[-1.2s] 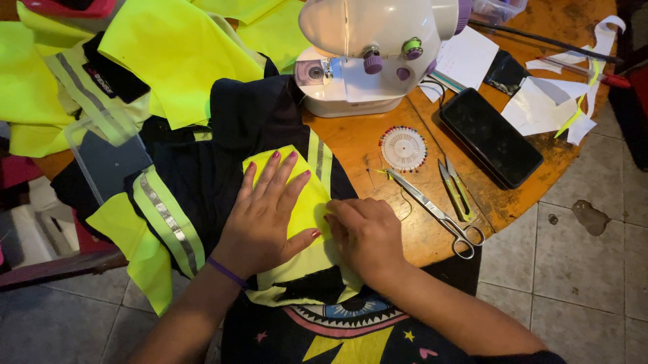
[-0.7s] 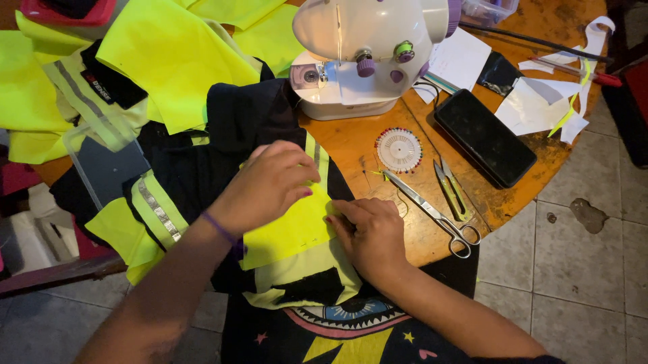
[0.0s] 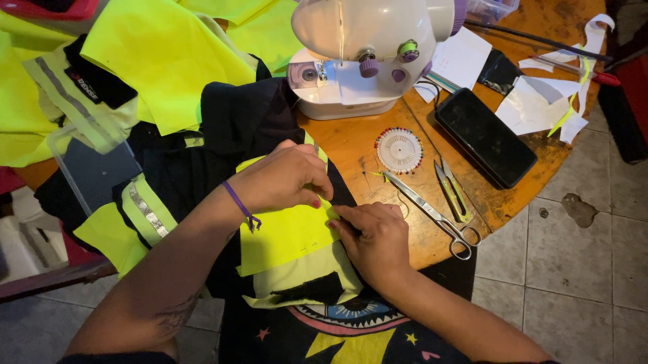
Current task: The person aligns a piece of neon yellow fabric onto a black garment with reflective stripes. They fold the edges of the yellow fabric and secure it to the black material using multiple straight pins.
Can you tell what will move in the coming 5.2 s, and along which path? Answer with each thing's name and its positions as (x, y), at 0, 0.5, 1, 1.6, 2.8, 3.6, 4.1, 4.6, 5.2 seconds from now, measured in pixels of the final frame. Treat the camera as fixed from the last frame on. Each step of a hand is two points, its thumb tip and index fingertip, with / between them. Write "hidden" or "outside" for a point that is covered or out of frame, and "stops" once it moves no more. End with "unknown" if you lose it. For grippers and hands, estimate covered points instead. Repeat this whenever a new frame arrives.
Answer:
right hand: (334, 220)/(335, 212) (335, 218)/(335, 216) (333, 215)/(338, 218) (335, 214)/(341, 220) (335, 221)/(344, 218) (339, 220)/(344, 226) (339, 229)/(349, 236) (343, 225)/(349, 229) (340, 230)/(347, 224)

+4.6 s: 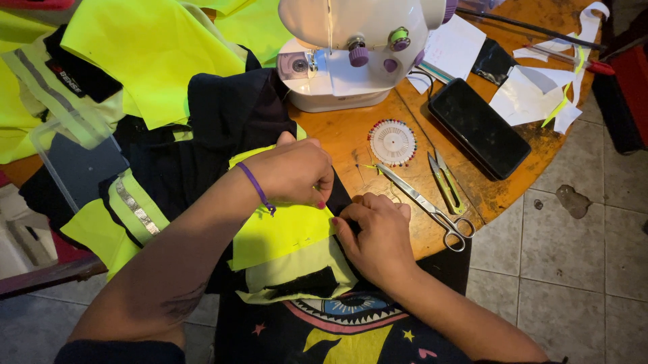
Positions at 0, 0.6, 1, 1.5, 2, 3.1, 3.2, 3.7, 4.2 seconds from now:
left hand: (324, 201)/(319, 203) (324, 200)/(319, 203) (314, 195)/(321, 191) (319, 191)/(322, 192) (315, 186)/(317, 184) (311, 183)/(311, 184) (311, 183)/(308, 184) (311, 180)/(308, 184) (315, 229)/(331, 203)
right hand: (336, 219)/(343, 223) (334, 224)/(341, 218) (335, 225)/(327, 208) stops

